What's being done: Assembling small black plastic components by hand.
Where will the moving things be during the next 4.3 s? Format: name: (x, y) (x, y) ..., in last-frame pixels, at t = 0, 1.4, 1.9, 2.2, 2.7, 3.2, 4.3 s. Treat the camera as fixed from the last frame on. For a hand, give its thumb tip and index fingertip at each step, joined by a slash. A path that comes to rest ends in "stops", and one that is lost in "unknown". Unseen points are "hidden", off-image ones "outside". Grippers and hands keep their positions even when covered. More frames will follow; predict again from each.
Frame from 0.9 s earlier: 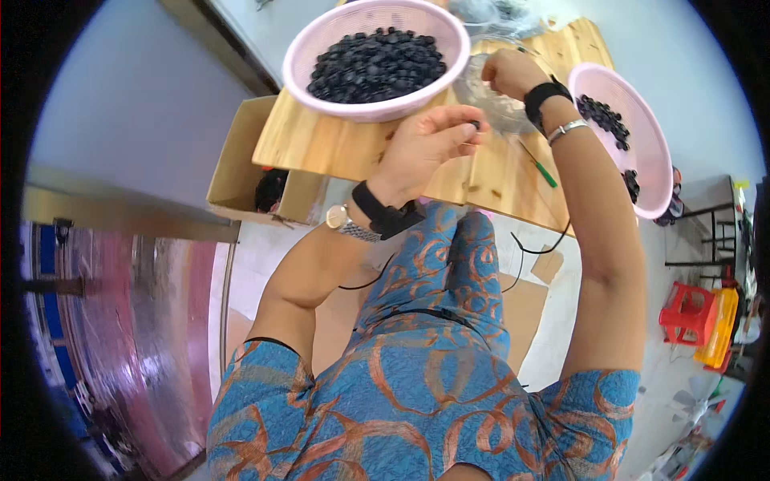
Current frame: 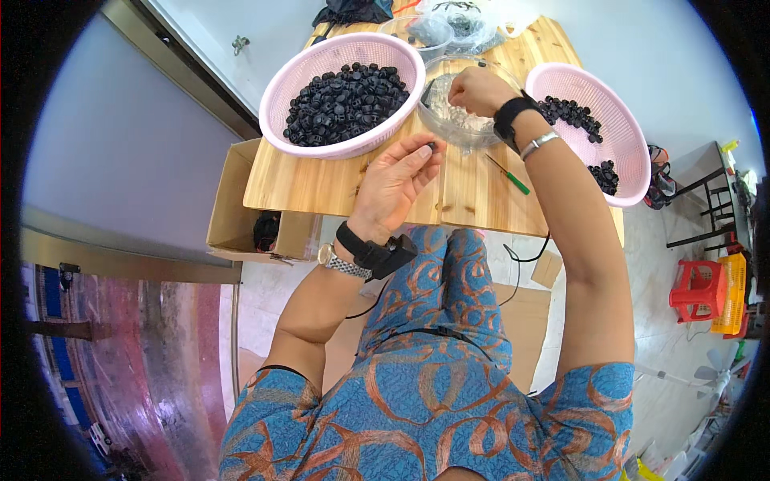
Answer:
small black plastic cap: (432, 147) (466, 96) (478, 122) (490, 136) (485, 157) (478, 213) (471, 198)
tiny metal spring: hidden (502, 92) (495, 129) (497, 139) hidden hidden hidden
left hand: (423, 152)/(430, 137) (461, 93)/(465, 91) (468, 128)/(472, 115) (479, 142)/(484, 126) (470, 160)/(480, 149) (464, 213)/(476, 206) (458, 201)/(469, 185)
right hand: (460, 106)/(464, 105) (511, 98)/(509, 88) (504, 136)/(500, 128) (507, 148)/(506, 143) (558, 157)/(560, 143) (610, 161)/(610, 151) (593, 148)/(590, 134)

